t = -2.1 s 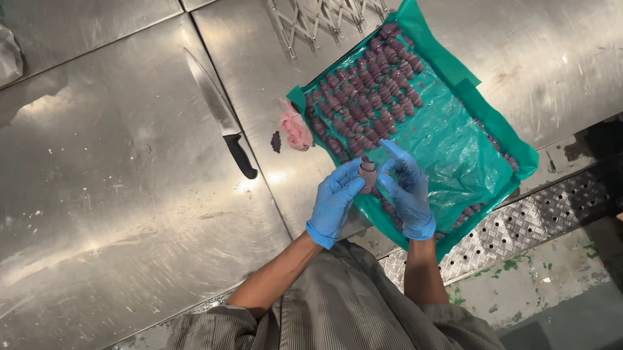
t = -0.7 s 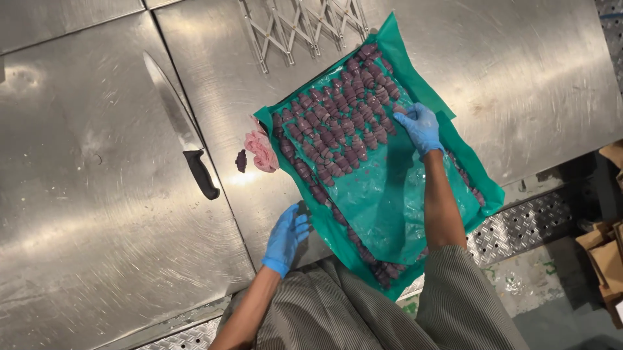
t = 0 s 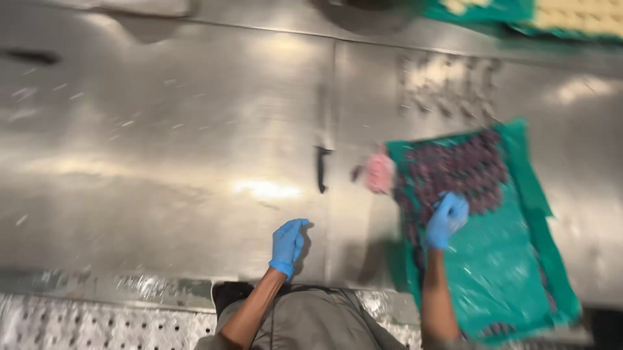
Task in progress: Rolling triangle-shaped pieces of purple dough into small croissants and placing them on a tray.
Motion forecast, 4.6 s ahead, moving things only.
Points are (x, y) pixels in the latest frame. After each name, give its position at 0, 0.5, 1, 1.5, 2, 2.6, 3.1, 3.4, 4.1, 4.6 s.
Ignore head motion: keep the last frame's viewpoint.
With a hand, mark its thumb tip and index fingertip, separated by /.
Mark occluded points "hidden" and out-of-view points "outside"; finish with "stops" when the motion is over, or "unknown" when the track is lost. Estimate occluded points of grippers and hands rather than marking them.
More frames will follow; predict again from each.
purple dough piece: hidden outside (63, 164) (88, 181) (254, 224) (255, 213) (252, 205) (249, 191) (257, 204) (254, 207)
left hand: (297, 220)/(305, 227) (253, 219)/(240, 201) (79, 162)/(72, 150) (122, 183)/(121, 183) (272, 239)/(268, 227) (288, 265)/(274, 233) (292, 262)/(276, 231) (294, 264)/(278, 235) (289, 272)/(282, 241) (257, 237)/(260, 229)
right hand: (447, 196)/(443, 196) (283, 205)/(248, 211) (250, 215)/(258, 191) (240, 209)/(243, 198) (272, 212)/(264, 212) (266, 208)/(261, 212) (261, 184)/(256, 188) (254, 149)/(249, 154) (276, 188)/(276, 175) (282, 231)/(278, 225)

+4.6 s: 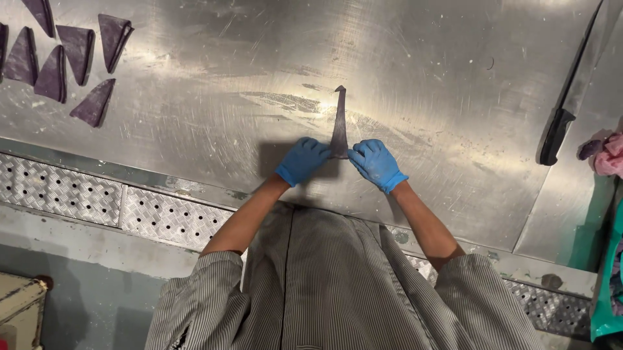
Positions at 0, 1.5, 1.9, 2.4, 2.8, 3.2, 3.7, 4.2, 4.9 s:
left hand: (324, 160)/(328, 152) (321, 158)/(326, 146) (330, 155)/(323, 153) (332, 147)/(331, 137) (330, 153)/(332, 145) (335, 150)/(337, 140) (335, 146)/(337, 135) (336, 144)/(338, 131) (341, 131)/(342, 121)
right hand: (352, 161)/(350, 154) (340, 164)/(340, 149) (337, 159)/(341, 152) (338, 160)/(338, 152) (338, 156)/(337, 147) (339, 152)/(339, 142) (338, 150)/(337, 137) (337, 148)/(338, 133) (347, 138)/(359, 110)

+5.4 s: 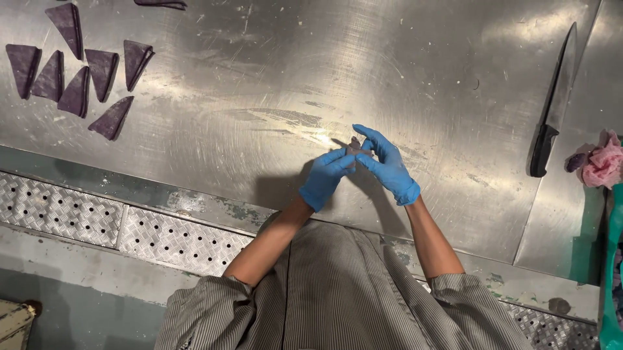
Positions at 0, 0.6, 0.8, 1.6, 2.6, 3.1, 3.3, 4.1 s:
purple dough piece: (354, 150) (359, 151) (361, 150) (366, 150) (376, 151) (447, 182) (493, 206) outside
left hand: (350, 164)/(356, 154) (353, 161)/(355, 141) (356, 160)/(361, 142) (358, 157)/(364, 142) (368, 162)/(371, 145) (433, 176)/(449, 179) (487, 200)/(491, 210) (445, 244)/(466, 224)
right hand: (356, 158)/(356, 127) (366, 160)/(366, 127) (365, 160)/(367, 126) (373, 156)/(377, 122) (385, 161)/(393, 127) (455, 186)/(465, 156) (497, 210)/(497, 187) outside

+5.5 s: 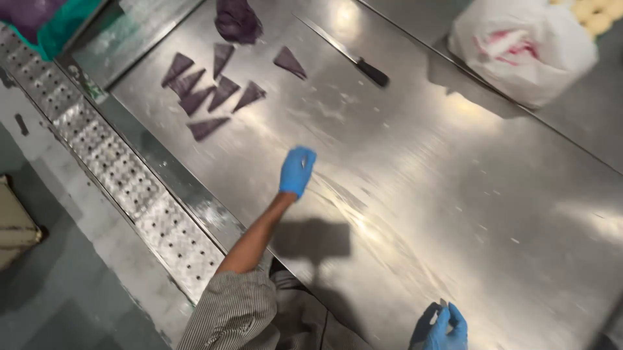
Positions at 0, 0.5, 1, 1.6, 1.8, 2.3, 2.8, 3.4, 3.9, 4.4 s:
purple dough piece: (288, 62) (289, 69) (313, 96) (349, 216) (348, 200) (350, 234) (343, 238) (350, 233) (363, 215) (356, 222)
purple dough triangle: (289, 64) (290, 72) (314, 98) (352, 224) (377, 234) (408, 275) stops
left hand: (314, 156)/(312, 153) (286, 73)/(276, 65) (312, 103)/(314, 101) (345, 213)/(348, 211) (339, 202)/(346, 194) (347, 236)/(348, 237) (328, 268)/(328, 255) (339, 285)/(344, 250) (344, 285)/(348, 252) (338, 284)/(345, 251)
right hand: (446, 306)/(449, 304) (401, 295)/(418, 293) (367, 257)/(380, 251) (364, 229)/(349, 218) (385, 243)/(385, 232) (370, 257)/(358, 253) (347, 231)/(341, 227) (352, 225)/(347, 221) (385, 175)/(378, 175) (388, 188)/(392, 181)

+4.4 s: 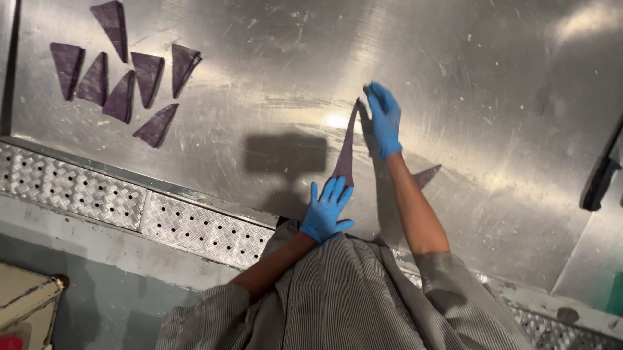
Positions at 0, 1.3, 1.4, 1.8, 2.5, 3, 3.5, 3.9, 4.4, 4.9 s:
left hand: (353, 220)/(347, 186) (340, 179)/(335, 171) (340, 178)/(338, 168) (329, 188)/(334, 178) (342, 186)/(335, 178) (341, 179)/(341, 167) (341, 180)/(340, 173) (342, 178)/(342, 168) (343, 177)/(342, 163) (347, 177)/(352, 159)
right hand: (369, 100)/(370, 88) (347, 186)/(354, 180) (347, 184)/(354, 176) (353, 193)/(354, 185) (343, 188)/(352, 181) (346, 188)/(350, 181) (347, 184)/(348, 175) (344, 183)/(347, 172) (344, 181)/(347, 168) (347, 179)/(350, 165)

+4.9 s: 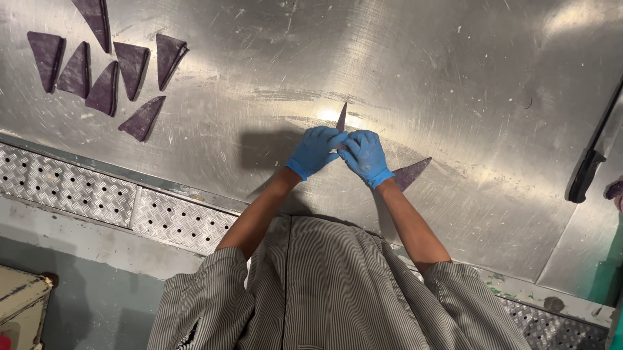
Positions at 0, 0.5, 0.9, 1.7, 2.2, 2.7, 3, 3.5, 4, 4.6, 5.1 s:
purple dough piece: (341, 124) (347, 131) (357, 135) (365, 134) (367, 142) (371, 144) (374, 147) (384, 153) (447, 183) (569, 263) (567, 264)
left hand: (340, 152)/(344, 133) (342, 138)/(349, 132) (353, 153)/(358, 142) (359, 147)/(366, 135) (359, 146)/(368, 133) (363, 150)/(372, 137) (365, 152)/(376, 141) (371, 156)/(383, 145) (452, 175)/(459, 162) (433, 231)/(451, 211) (429, 229)/(446, 210)
right hand: (340, 152)/(343, 138) (352, 140)/(365, 110) (359, 143)/(362, 111) (369, 148)/(374, 112) (375, 147)/(381, 112) (380, 149)/(389, 113) (384, 152)/(395, 118) (395, 156)/(407, 127) (448, 188)/(452, 170) (561, 263)/(555, 262) (560, 265)/(569, 266)

